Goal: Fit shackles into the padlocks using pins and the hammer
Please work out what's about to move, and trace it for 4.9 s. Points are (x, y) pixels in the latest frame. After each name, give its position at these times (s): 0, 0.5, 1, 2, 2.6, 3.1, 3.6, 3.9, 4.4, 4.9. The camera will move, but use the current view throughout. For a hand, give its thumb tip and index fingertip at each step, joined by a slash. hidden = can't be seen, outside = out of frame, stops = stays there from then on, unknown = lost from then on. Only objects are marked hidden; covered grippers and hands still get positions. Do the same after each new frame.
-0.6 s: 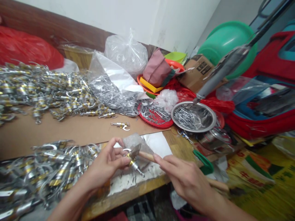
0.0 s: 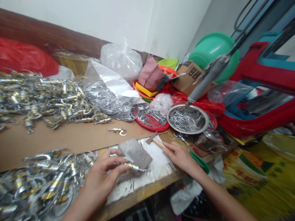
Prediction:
wooden-handled hammer: (170, 153) (172, 154) (177, 157) (177, 157) (177, 157) (177, 157) (177, 157) (170, 153) (166, 154) (166, 150)
left hand: (128, 164)/(130, 164) (129, 168)/(135, 166) (132, 165)/(134, 152) (134, 169)/(130, 152) (131, 160)/(122, 141) (130, 161)/(123, 139) (130, 163)/(123, 140) (130, 163)/(123, 142) (130, 163)/(123, 141) (129, 163)/(127, 159)
right hand: (164, 148)/(161, 142) (142, 144)/(140, 146) (136, 166)/(135, 167) (139, 174)/(134, 170) (148, 120)/(149, 119) (141, 160)/(134, 162) (125, 161)/(121, 159) (160, 146)/(158, 138) (169, 165)/(160, 150) (162, 154)/(158, 142)

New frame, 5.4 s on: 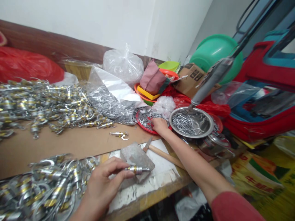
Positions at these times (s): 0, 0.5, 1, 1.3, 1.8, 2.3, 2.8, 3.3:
silver and brass padlock with shackle: (136, 169) (134, 171) (133, 178) (136, 177) (134, 176) (132, 175) stops
left hand: (133, 170)/(135, 171) (130, 173)/(129, 159) (131, 178)/(133, 178) (133, 179)/(136, 183) (135, 172)/(127, 151) (132, 171)/(124, 148) (132, 172)/(126, 149) (132, 173)/(127, 149)
right hand: (150, 123)/(151, 121) (137, 161)/(135, 161) (142, 189)/(135, 180) (149, 183)/(137, 181) (153, 130)/(149, 128) (148, 121)/(149, 120) (138, 171)/(130, 172) (138, 175)/(128, 174)

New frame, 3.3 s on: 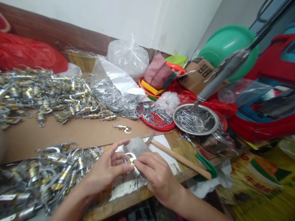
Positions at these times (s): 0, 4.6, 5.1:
silver and brass padlock with shackle: (134, 166) (134, 152) (136, 158)
left hand: (135, 164)/(130, 141) (131, 153)/(133, 150) (130, 158)/(133, 155)
right hand: (141, 167)/(131, 165) (152, 113)/(152, 111) (160, 112)/(159, 111)

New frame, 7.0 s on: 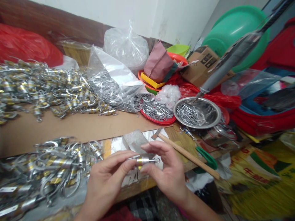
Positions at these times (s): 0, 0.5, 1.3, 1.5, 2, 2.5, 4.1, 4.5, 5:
silver and brass padlock with shackle: (141, 161) (138, 162) (136, 163) (136, 161) (134, 160) (133, 161) hidden (133, 159) (133, 160)
left hand: (135, 160)/(139, 155) (133, 160)/(135, 156) (134, 155)/(128, 136) (134, 152)/(127, 134) (131, 152)/(121, 130) (132, 155)/(122, 131) unknown
right hand: (141, 166)/(148, 146) (150, 169)/(137, 165) (170, 117)/(164, 116) (167, 119)/(161, 112) (148, 137)/(144, 140) (142, 160)/(131, 155) (156, 113)/(157, 109) (158, 113)/(159, 109) (159, 113)/(158, 112)

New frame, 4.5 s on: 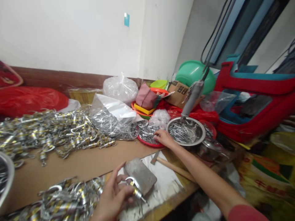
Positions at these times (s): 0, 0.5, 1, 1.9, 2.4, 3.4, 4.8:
wooden-handled hammer: (177, 169) (177, 169) (175, 170) (170, 171) (163, 168) stops
silver and brass padlock with shackle: (136, 190) (136, 191) (138, 191) (137, 192) (140, 191) (136, 183) (137, 191)
left hand: (134, 181)/(125, 163) (134, 181)/(126, 164) (134, 182)/(127, 162) (135, 183)/(126, 162) (135, 184)/(135, 183) (137, 186)/(139, 176) (137, 181)/(129, 163)
right hand: (154, 137)/(154, 133) (154, 137)/(154, 136) (170, 171)/(167, 165) (164, 174)/(156, 158) (152, 158)/(148, 155) (140, 180)/(139, 186) (149, 136)/(149, 133)

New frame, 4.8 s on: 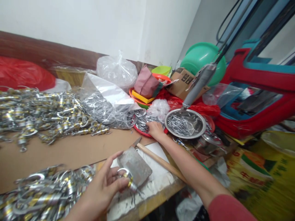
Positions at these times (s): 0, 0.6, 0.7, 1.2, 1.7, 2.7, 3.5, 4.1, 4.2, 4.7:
wooden-handled hammer: (159, 161) (159, 161) (159, 161) (159, 161) (158, 165) (167, 175) (165, 158) stops
left hand: (130, 173)/(123, 153) (128, 177)/(121, 152) (128, 177)/(122, 152) (128, 176)/(124, 155) (129, 176)/(124, 154) (128, 175)/(124, 156) (130, 179)/(134, 177) (132, 181)/(135, 178) (132, 180)/(135, 177) (131, 180)/(131, 170)
right hand: (146, 125)/(146, 123) (133, 173)/(126, 171) (138, 172)/(129, 175) (131, 171)/(126, 166) (143, 158)/(141, 153) (169, 178)/(157, 164) (149, 129)/(149, 126) (153, 127)/(153, 126) (153, 127)/(151, 127) (156, 131)/(153, 131)

